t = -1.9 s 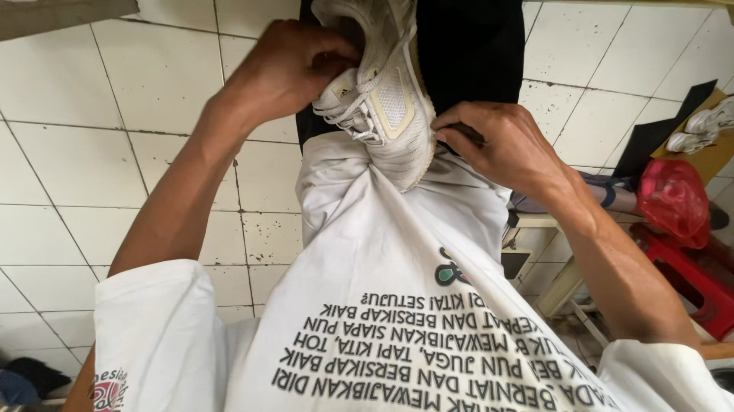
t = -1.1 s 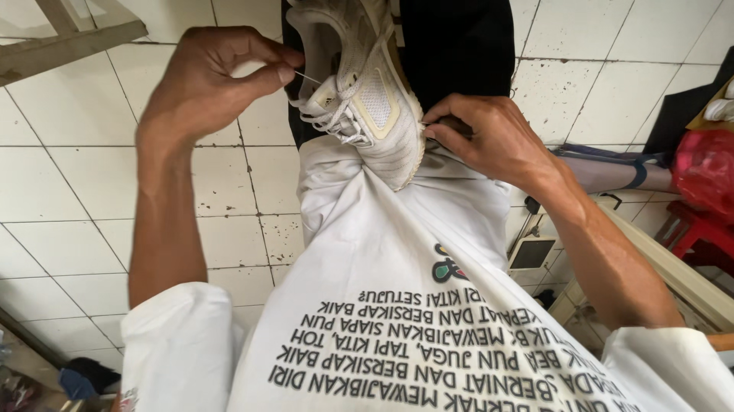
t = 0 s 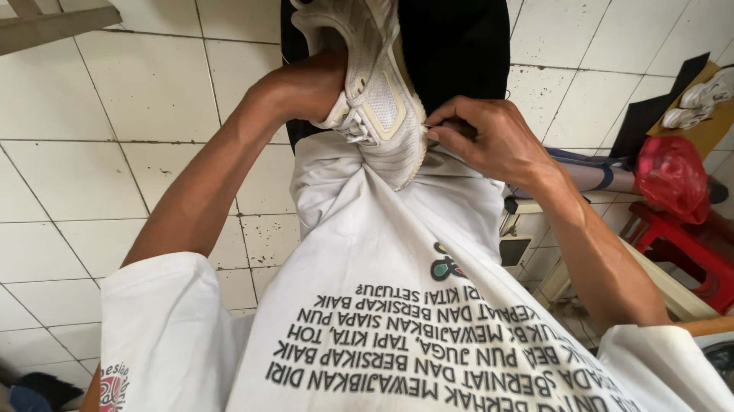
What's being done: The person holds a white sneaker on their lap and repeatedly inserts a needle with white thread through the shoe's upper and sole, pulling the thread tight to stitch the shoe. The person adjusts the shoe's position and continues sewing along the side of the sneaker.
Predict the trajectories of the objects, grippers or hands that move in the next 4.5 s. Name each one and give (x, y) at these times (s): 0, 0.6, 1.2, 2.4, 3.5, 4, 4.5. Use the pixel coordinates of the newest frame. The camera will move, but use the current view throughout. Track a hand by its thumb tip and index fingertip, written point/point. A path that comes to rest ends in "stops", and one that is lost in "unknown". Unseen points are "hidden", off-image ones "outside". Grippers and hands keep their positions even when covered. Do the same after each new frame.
white sneaker: (376, 94) (374, 93) (378, 94) (391, 87) (382, 77) (393, 103) (380, 87)
stitching needle with dark handle: (452, 126) (451, 125) (446, 123) (469, 117) (454, 129) (469, 157) (494, 130)
white thread: hidden hidden hidden (298, 40) (517, 107) (510, 127) (457, 119)
left hand: (368, 112)/(378, 97) (371, 126)/(383, 98) (373, 123)/(381, 110) (355, 95)/(354, 98) (342, 19)/(344, 46) (403, 131)/(366, 131) (388, 107)/(340, 105)
right hand: (434, 139)/(431, 131) (434, 137)/(431, 129) (441, 133)/(440, 101) (443, 130)/(451, 94) (432, 131)/(426, 117) (450, 156)/(445, 151) (494, 132)/(475, 106)

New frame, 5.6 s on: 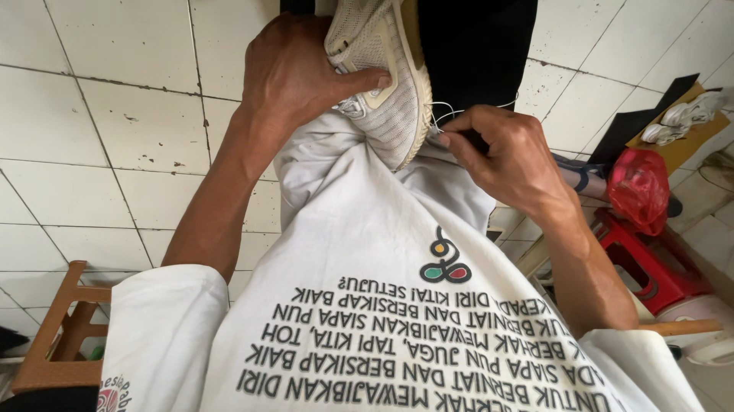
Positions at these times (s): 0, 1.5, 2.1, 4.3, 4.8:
white sneaker: (378, 69) (388, 61) (369, 83) (352, 110) (355, 97)
stitching needle with dark handle: (468, 140) (553, 114) (552, 122) (427, 116) (434, 105)
white thread: (445, 114) (498, 74) (476, 111) (385, 144) (388, 116)
left hand: (387, 87)/(338, 64) (396, 77)/(348, 48) (359, 96)/(306, 89) unknown
right hand: (447, 144)/(448, 139) (580, 67)/(575, 75) (529, 104)/(524, 98) (379, 122)/(387, 120) (387, 115)/(395, 108)

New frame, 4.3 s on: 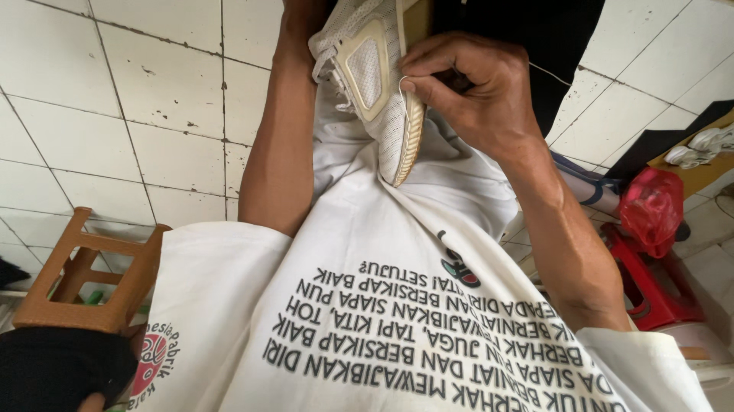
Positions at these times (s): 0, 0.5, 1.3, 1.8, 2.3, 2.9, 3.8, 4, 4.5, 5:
white sneaker: (373, 71) (377, 65) (414, 7) (405, 15) (419, 8) (420, 8) (425, 2) (434, 4) (403, 35) (405, 49)
stitching needle with dark handle: (453, 80) (462, 67) (632, 76) (534, 63) (505, 74) (510, 73) (510, 65) (498, 62) (463, 82) (472, 104)
white thread: (406, 82) (412, 76) (562, 10) stops
right hand: (401, 85)/(410, 83) (410, 77)/(419, 70) (594, 54)/(614, 47) (525, 91)/(522, 23) (529, 92)/(487, 63) (507, 100)/(483, 60) (510, 85)/(488, 52) (519, 73)/(494, 53) (480, 85)/(454, 71) (483, 121)/(473, 95)

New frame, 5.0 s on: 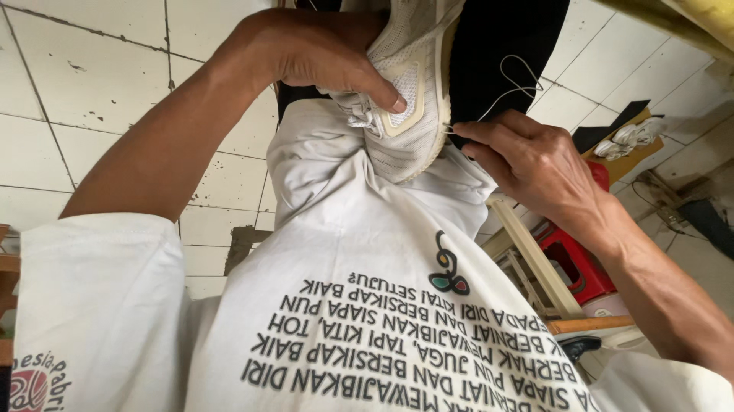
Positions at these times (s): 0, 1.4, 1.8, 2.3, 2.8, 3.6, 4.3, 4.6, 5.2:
white sneaker: (408, 82) (402, 44) (426, 11) (421, 43) (414, 47) (396, 57) (402, 61) (402, 73) (416, 70)
stitching needle with dark handle: (461, 137) (467, 100) (510, 75) (487, 96) (490, 103) (480, 112) (461, 107) (455, 106) (461, 106)
white thread: (516, 87) (516, 87) outside (559, 19) (530, 37) (506, 41) (497, 41) (487, 47) (492, 52)
left hand: (405, 116)/(396, 54) (409, 69)/(383, 50) outside outside (408, 51)/(405, 48) (387, 107)/(402, 84) (392, 99)/(410, 82) (392, 90)/(403, 77) (397, 95)/(391, 93)
right hand: (470, 154)/(462, 130) (448, 105)/(444, 95) (487, 89)/(479, 75) (468, 109)/(463, 95) (473, 111)/(465, 98) (456, 124)/(457, 107) (451, 109)/(468, 115) (451, 117)/(459, 118) (453, 118)/(478, 130)

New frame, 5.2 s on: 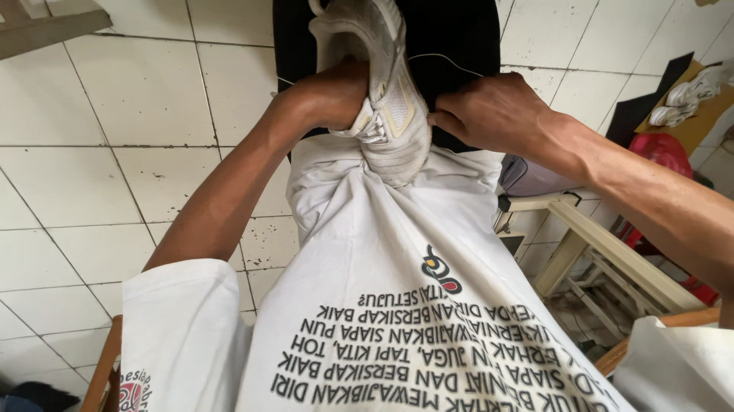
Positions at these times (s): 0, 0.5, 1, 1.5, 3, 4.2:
white sneaker: (388, 92) (387, 96) (369, 90) (369, 94) (389, 89) (358, 93)
stitching needle with dark handle: (437, 111) (441, 111) (447, 105) (431, 116) (504, 122) hidden
white thread: (443, 57) (447, 59) (443, 48) (451, 58) (464, 106) (495, 92)
left hand: (378, 120)/(372, 119) (377, 118)/(375, 117) (288, 39)/(302, 52) (374, 105)/(350, 108) (408, 105)/(358, 95) (371, 110)/(343, 117)
right hand: (432, 125)/(462, 127) (435, 124)/(436, 109) (429, 117)/(445, 122) (426, 133)/(417, 92) (484, 136)/(488, 118) (618, 129)/(620, 126)

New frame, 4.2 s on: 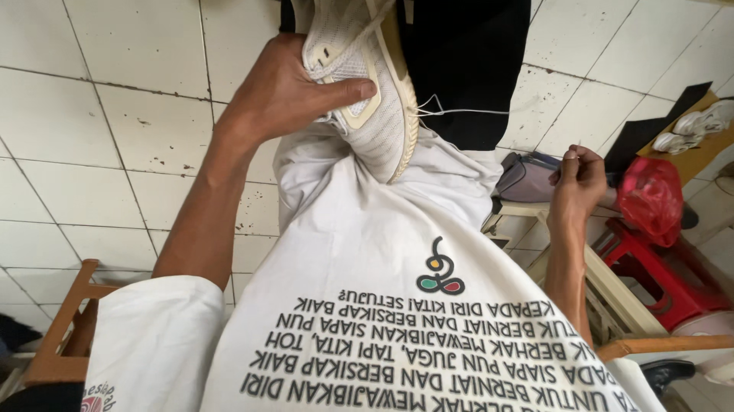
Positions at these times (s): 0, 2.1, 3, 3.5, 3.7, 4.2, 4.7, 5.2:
white sneaker: (361, 78) (327, 121) (344, 113) (364, 100) (370, 106) (369, 101) (361, 80) (386, 85)
stitching needle with dark handle: hidden hidden hidden hidden hidden hidden (446, 183) (459, 128)
white thread: (470, 111) (345, 133) (376, 119) (432, 94) (425, 92) (456, 35) stops
right hand: (573, 159)/(574, 156) (347, 122)/(351, 122) (370, 107)/(371, 107) (450, 89)/(447, 79) (440, 68)/(463, 83) (357, 186)/(354, 185) (440, 191)/(446, 166) (465, 144)/(444, 113)

